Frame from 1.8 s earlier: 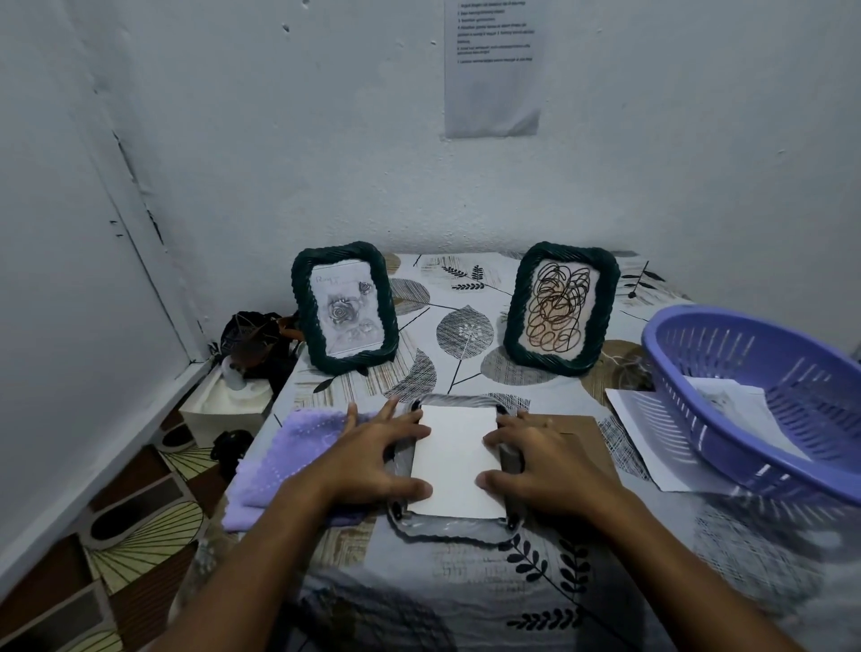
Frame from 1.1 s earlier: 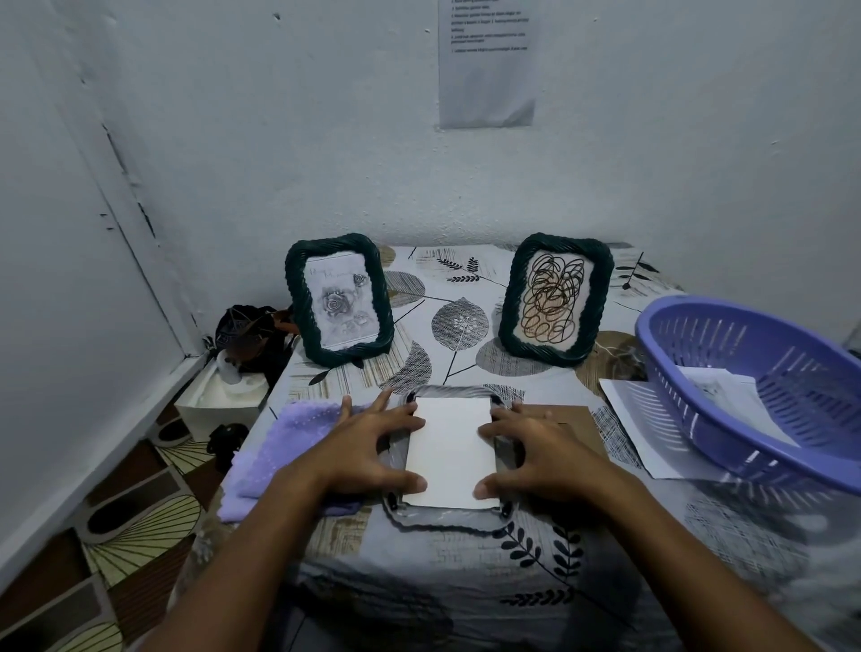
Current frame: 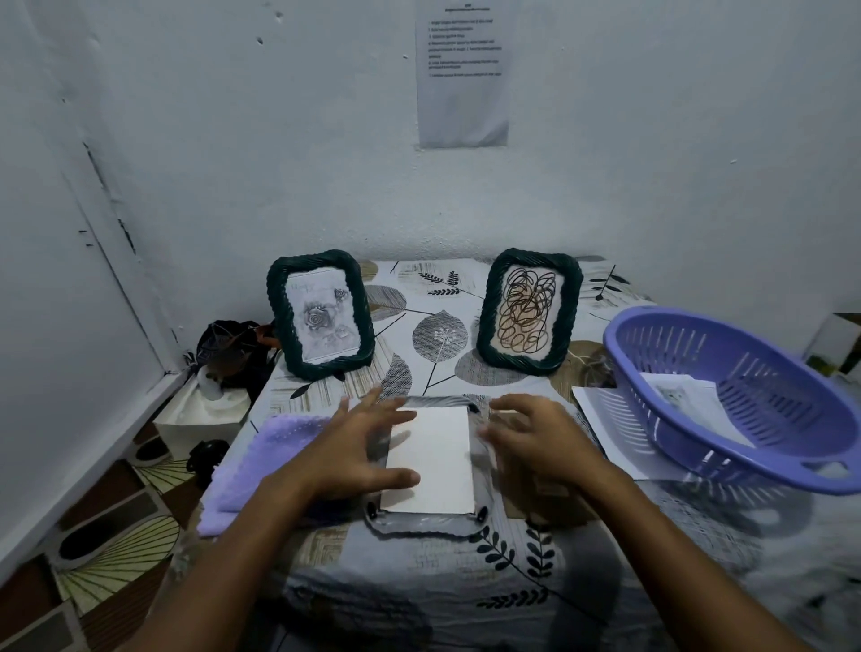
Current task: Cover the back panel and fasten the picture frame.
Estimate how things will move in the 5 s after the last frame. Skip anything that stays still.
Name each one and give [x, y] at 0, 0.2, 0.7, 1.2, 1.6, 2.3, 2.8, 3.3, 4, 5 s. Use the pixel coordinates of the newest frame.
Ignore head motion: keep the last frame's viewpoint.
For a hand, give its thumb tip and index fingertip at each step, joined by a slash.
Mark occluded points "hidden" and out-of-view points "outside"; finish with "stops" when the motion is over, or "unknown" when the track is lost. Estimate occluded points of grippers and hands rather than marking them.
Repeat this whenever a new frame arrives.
brown cardboard back panel: [538, 484] [538, 484] [538, 484] [550, 459] [518, 439] [426, 443] [429, 439] [429, 441] [430, 443] [431, 458]
left hand: [423, 481]/[418, 406] [500, 511]/[491, 423] [548, 537]/[520, 464] [544, 524]/[516, 466] [453, 504]/[441, 419] [379, 544]/[393, 458] [381, 544]/[395, 455] [384, 538]/[397, 450] [386, 473]/[396, 423] [386, 498]/[401, 452]
right hand: [477, 425]/[487, 396] [543, 420]/[542, 410] [581, 449]/[570, 441] [555, 476]/[540, 454] [531, 455]/[518, 432] [437, 454]/[426, 439] [440, 452]/[429, 436] [439, 454]/[428, 437] [444, 456]/[429, 440] [456, 476]/[447, 436]

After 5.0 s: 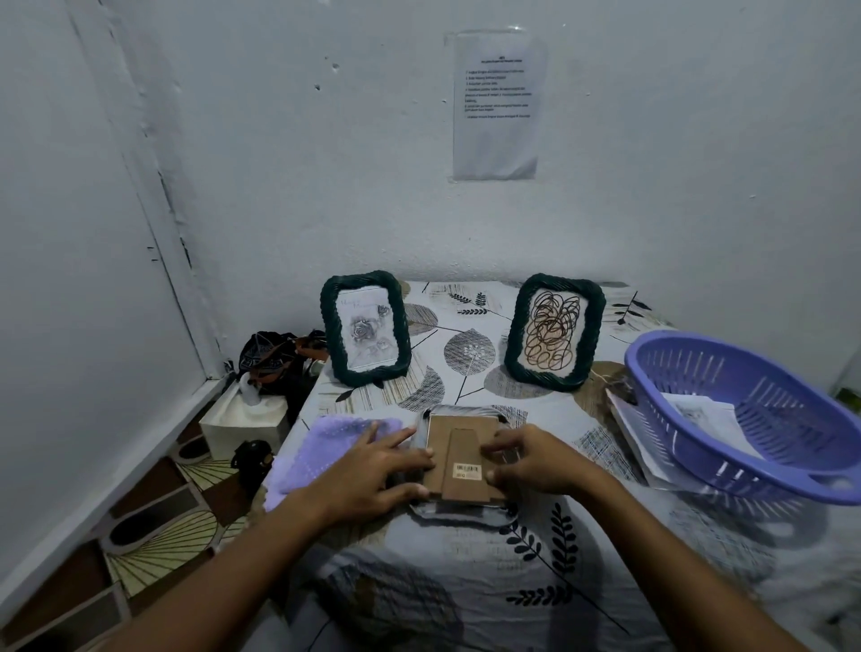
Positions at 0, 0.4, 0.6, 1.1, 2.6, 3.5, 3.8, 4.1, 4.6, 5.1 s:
left hand: [428, 487]/[437, 452] [430, 471]/[434, 450] [422, 457]/[433, 430] [419, 472]/[430, 461] [423, 415]/[432, 410] [427, 415]/[433, 410] [431, 415]/[433, 409] [433, 415]/[433, 409] [434, 412]/[434, 409] [435, 457]/[434, 423]
right hand: [488, 474]/[479, 440] [488, 482]/[480, 444] [488, 481]/[480, 443] [484, 483]/[482, 442] [505, 418]/[490, 410] [500, 421]/[492, 413] [491, 418]/[493, 416] [500, 418]/[492, 415] [499, 417]/[490, 415] [507, 441]/[499, 432]

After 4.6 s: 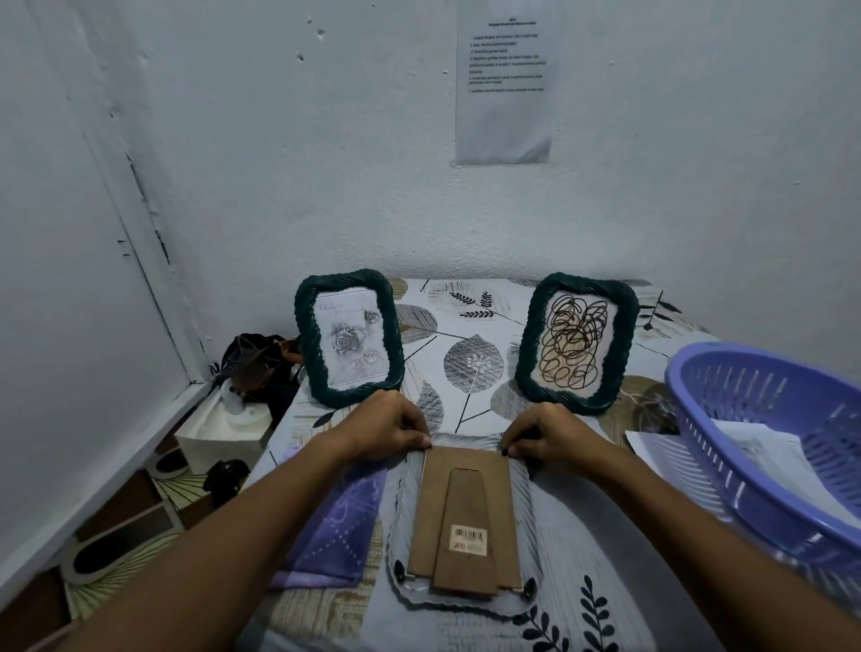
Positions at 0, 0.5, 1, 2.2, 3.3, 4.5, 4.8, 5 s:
left hand: [430, 442]/[430, 437] [429, 515]/[429, 461] [429, 640]/[416, 531] [431, 608]/[404, 553] [429, 604]/[403, 544] [428, 603]/[411, 554] [437, 589]/[412, 544] [452, 509]/[428, 472]
right hand: [510, 449]/[499, 446] [521, 488]/[511, 474] [504, 625]/[510, 548] [507, 603]/[523, 566] [510, 605]/[524, 555] [512, 599]/[520, 547] [524, 582]/[526, 551] [547, 510]/[538, 493]

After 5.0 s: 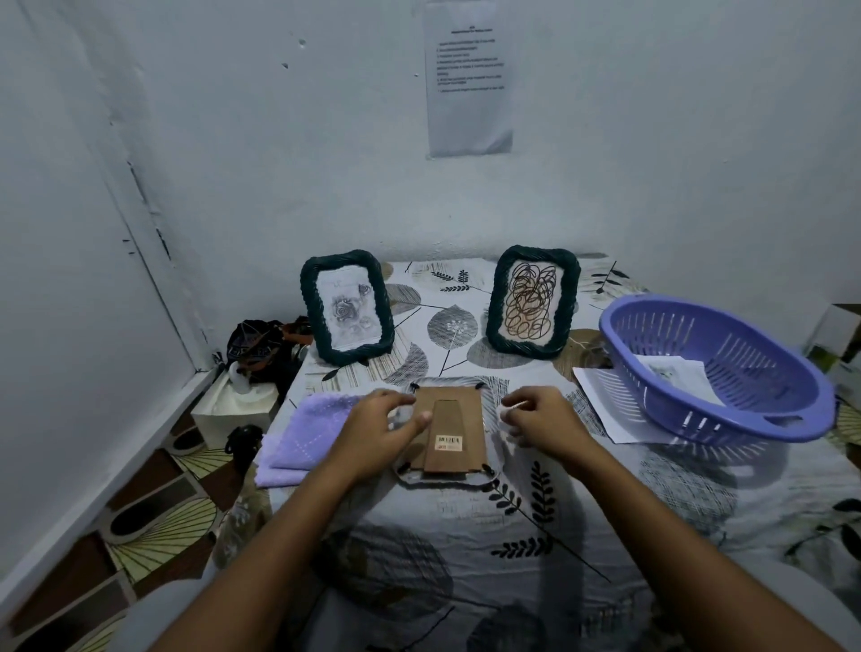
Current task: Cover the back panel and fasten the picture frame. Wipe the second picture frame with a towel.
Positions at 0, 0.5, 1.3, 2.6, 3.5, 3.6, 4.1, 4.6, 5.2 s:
gray picture frame: [447, 434] [446, 428] [482, 369] [466, 407] [457, 416] stops
white paper with scribble drawing: hidden hidden [483, 364] [464, 402] [454, 411] stops
purple towel: [307, 436] [307, 436] [307, 436] [307, 436] [307, 436] [307, 436] [324, 436] [312, 433] [558, 339]
left hand: [434, 413]/[416, 397] [442, 399]/[425, 386] [443, 329]/[470, 334] [472, 460]/[429, 393] [471, 468]/[430, 409] [461, 468]/[424, 401] [310, 492]/[291, 408] [306, 495]/[280, 410] [428, 464]/[404, 379]
right hand: [505, 415]/[499, 406] [497, 423]/[491, 407] [466, 324]/[473, 308] [500, 405]/[490, 407] [491, 398]/[511, 401] [485, 389]/[501, 381] [359, 417]/[384, 416] [339, 420]/[358, 416] [554, 319]/[555, 325]

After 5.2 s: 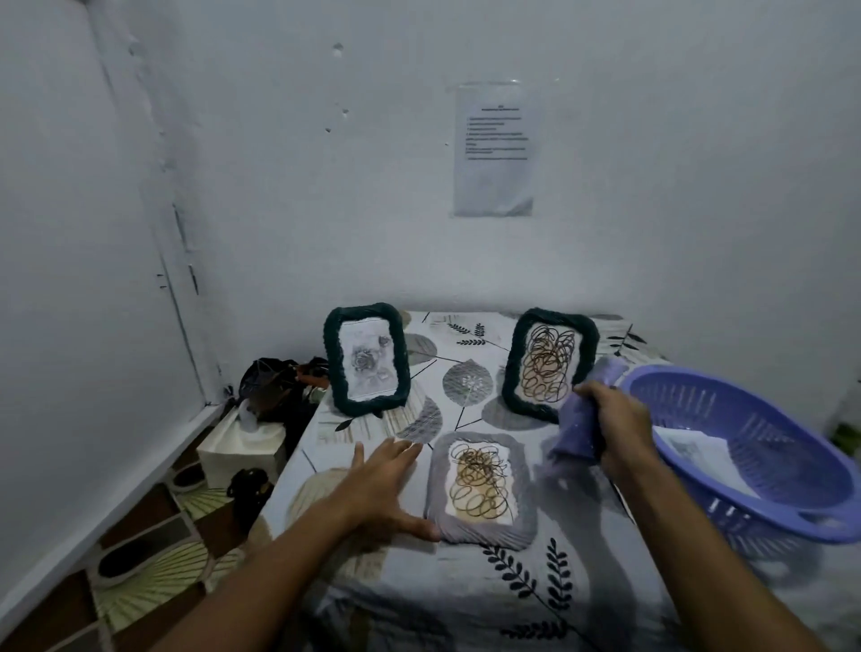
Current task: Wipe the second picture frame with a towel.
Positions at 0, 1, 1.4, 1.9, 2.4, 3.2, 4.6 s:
purple towel: [584, 415] [547, 445] [510, 441] [548, 445] [517, 443] [509, 443] [510, 466]
left hand: [443, 535]/[421, 437] [464, 540]/[440, 450] [464, 539]/[443, 450] [466, 539]/[442, 452] [464, 540]/[439, 452] [461, 544]/[437, 454] [463, 547]/[435, 457]
right hand: [577, 390]/[579, 396] [482, 440]/[491, 456] [456, 449]/[453, 437] [500, 445]/[504, 456] [461, 446]/[456, 440] [456, 460]/[451, 451] [457, 485]/[449, 471]

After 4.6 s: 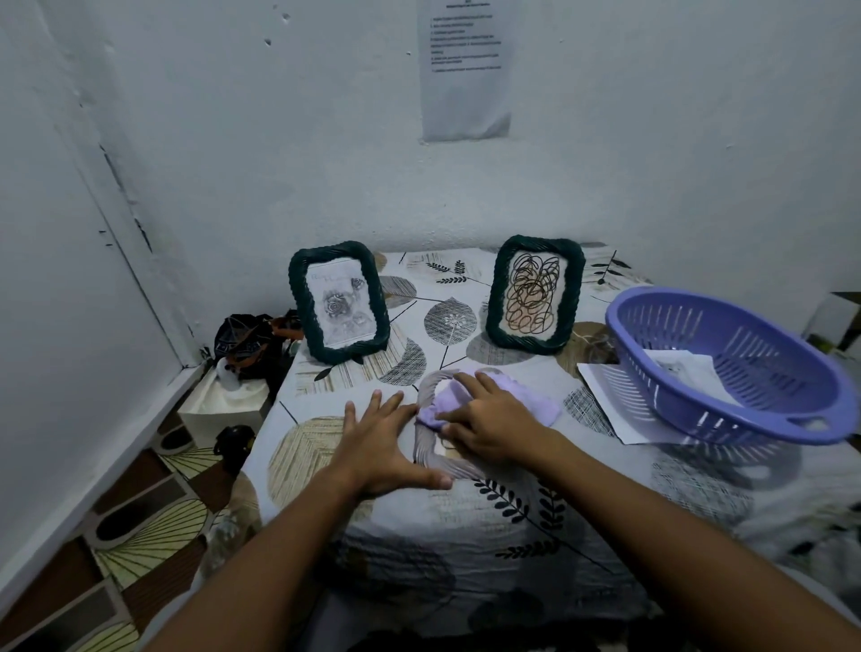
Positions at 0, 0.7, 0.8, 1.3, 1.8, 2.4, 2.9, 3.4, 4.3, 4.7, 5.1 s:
purple towel: [495, 399] [496, 415] [500, 414] [517, 418] [544, 387] [535, 411] [515, 395] [514, 382] [520, 389] [499, 400] [511, 392]
right hand: [443, 423]/[434, 411] [448, 450]/[441, 444] [456, 452]/[449, 447] [501, 446]/[499, 442] [485, 398]/[492, 402] [494, 429]/[491, 426] [460, 411]/[456, 406] [453, 395]/[453, 390] [461, 398]/[460, 394] [459, 424]/[453, 419] [460, 413]/[454, 400]

